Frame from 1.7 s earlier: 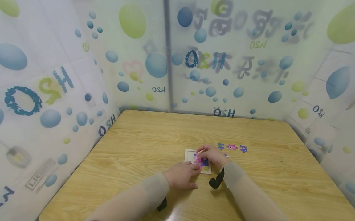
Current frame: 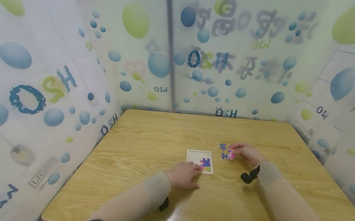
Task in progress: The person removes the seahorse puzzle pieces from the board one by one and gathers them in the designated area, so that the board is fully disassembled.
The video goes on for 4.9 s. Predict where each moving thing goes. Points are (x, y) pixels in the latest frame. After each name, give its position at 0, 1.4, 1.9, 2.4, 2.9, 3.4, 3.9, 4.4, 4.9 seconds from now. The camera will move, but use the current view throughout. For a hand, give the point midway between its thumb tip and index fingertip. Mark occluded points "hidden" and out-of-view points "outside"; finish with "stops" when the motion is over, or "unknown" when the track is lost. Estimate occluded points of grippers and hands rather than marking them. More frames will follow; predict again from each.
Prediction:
pink puzzle piece: (231, 155) (237, 158) stops
right hand: (227, 151) (235, 156) (226, 151) (207, 154) (201, 161) stops

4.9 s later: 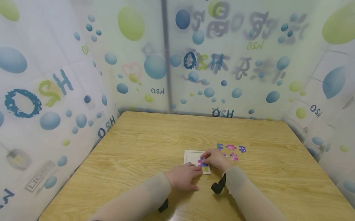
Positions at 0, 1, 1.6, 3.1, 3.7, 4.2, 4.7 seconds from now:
purple puzzle piece with magenta tab: (203, 163) (203, 163) (203, 162) (201, 161) (207, 157) (225, 155) (239, 156)
right hand: (199, 160) (200, 160) (200, 159) (197, 159) (204, 154) (222, 152) (236, 154)

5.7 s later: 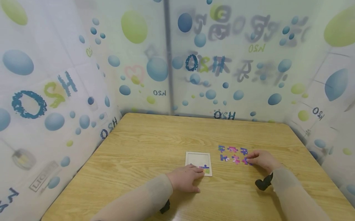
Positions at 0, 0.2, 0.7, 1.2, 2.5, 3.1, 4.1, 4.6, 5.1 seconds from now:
right hand: (243, 160) (243, 160) (243, 158) (217, 159) (201, 171) (201, 171) (190, 165) (187, 167) (187, 168)

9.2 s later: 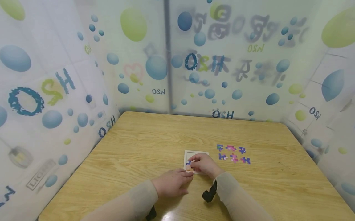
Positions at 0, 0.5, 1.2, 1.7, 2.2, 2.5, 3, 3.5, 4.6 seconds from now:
peach and blue corner puzzle piece: (189, 165) (190, 165) (191, 166) (197, 167) (214, 165) (221, 166) (224, 168) stops
right hand: (186, 163) (187, 163) (188, 164) (195, 162) (211, 162) (219, 163) (222, 166) (222, 166) (192, 166)

